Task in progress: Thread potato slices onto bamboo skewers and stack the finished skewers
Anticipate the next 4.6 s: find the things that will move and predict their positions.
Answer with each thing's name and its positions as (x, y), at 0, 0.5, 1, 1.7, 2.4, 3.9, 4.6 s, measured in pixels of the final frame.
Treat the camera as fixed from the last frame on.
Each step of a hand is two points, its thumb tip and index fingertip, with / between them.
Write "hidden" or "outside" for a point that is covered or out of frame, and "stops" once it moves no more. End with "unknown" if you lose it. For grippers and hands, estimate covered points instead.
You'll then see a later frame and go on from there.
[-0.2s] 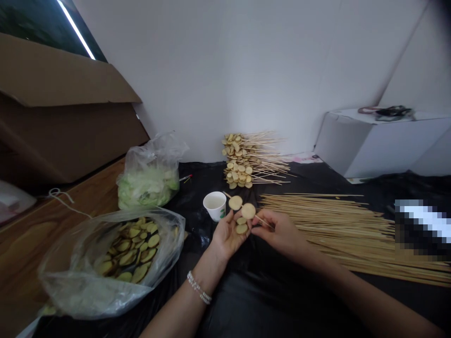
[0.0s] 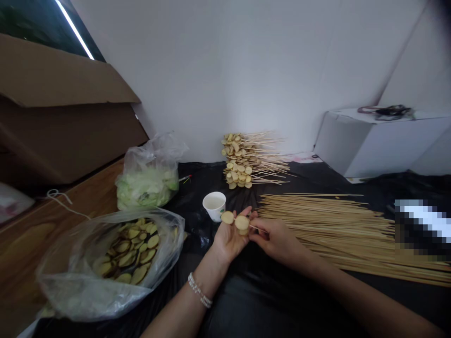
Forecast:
bamboo skewer with potato slices: (243, 223) (257, 203) (257, 207) (270, 214) (269, 214) (263, 216) (264, 212)
round potato slice: (243, 228) (247, 227) (240, 214) (236, 210) (237, 210) (237, 213) (240, 207)
small potato slice: (244, 220) (252, 218) (235, 225) (234, 224) (233, 226) stops
left hand: (238, 211)/(251, 208) (247, 214)/(250, 210) (239, 210)/(238, 207) (237, 208)/(237, 206) (237, 209)/(237, 208) (238, 211)/(241, 213) (238, 206)/(243, 212)
right hand: (252, 236)/(253, 239) (257, 216)/(256, 219) (265, 211)/(264, 215) (281, 212)/(275, 217) (280, 213)/(273, 218) (272, 215)/(266, 220) (273, 213)/(271, 217)

